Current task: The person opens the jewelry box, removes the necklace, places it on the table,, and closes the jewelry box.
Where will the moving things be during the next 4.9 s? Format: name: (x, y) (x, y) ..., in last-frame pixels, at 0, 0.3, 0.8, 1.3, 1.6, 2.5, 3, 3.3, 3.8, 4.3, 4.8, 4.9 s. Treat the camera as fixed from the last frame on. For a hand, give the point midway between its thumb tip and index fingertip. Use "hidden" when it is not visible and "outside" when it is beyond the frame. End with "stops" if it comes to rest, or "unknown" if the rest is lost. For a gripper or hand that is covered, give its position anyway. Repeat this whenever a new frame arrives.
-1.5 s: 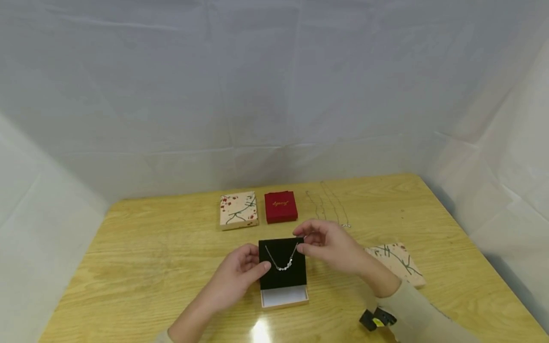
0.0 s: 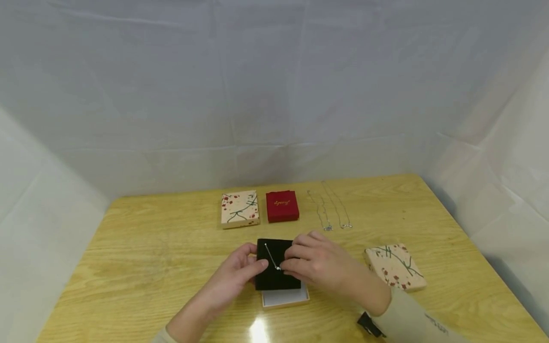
black velvet insert pad: (278, 264) (280, 266) (283, 269) (286, 273) stops
silver necklace with curved pendant: (277, 266) (277, 264) (278, 260) (276, 249) (273, 246) (275, 234) (278, 234) (280, 234) (288, 233) (296, 234) stops
left hand: (261, 255) (263, 258) (265, 261) (268, 265) (269, 265) (270, 265) (271, 265) (270, 265) (268, 265) stops
right hand: (277, 266) (277, 263) (276, 255) (274, 243) (269, 238) (270, 230) (275, 230) (278, 229) (284, 228) (292, 227) stops

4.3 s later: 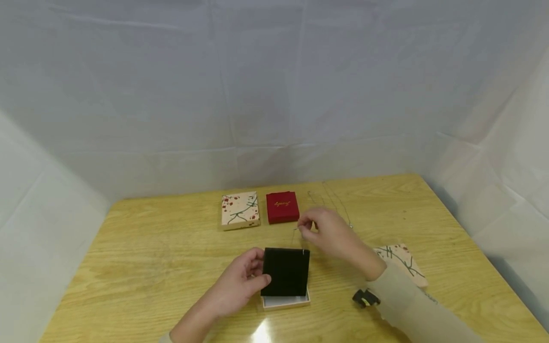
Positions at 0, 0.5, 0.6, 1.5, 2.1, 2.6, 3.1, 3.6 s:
silver necklace with curved pendant: (297, 235) (299, 235) (299, 235) (311, 222) (336, 207) (374, 198) (397, 187) hidden
right hand: (292, 228) (295, 226) (295, 226) (309, 213) (332, 200) (367, 187) (386, 173) unknown

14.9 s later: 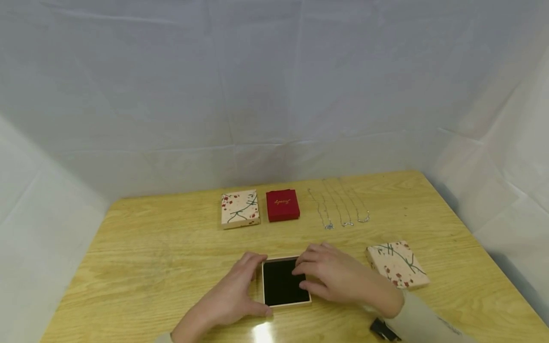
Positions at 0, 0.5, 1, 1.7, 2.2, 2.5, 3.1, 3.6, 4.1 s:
cream floral jewelry box lid: (398, 265) (398, 265) (398, 265) (395, 267) (394, 268) (389, 265) (364, 262) (339, 266) (313, 276)
right hand: (289, 276) (316, 263) (357, 259) (379, 265) (381, 264) (376, 261) (350, 257) (326, 259) (301, 267)

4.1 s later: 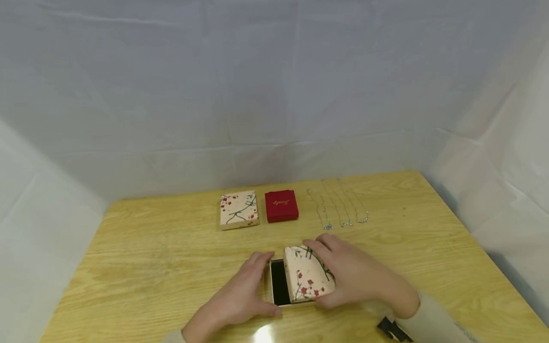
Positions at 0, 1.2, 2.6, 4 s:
jewelry box base with white interior: (282, 285) (272, 288) (270, 288) hidden
cream floral jewelry box lid: (310, 273) (292, 278) (290, 283) hidden
right hand: (300, 268) (284, 273) (282, 278) unknown

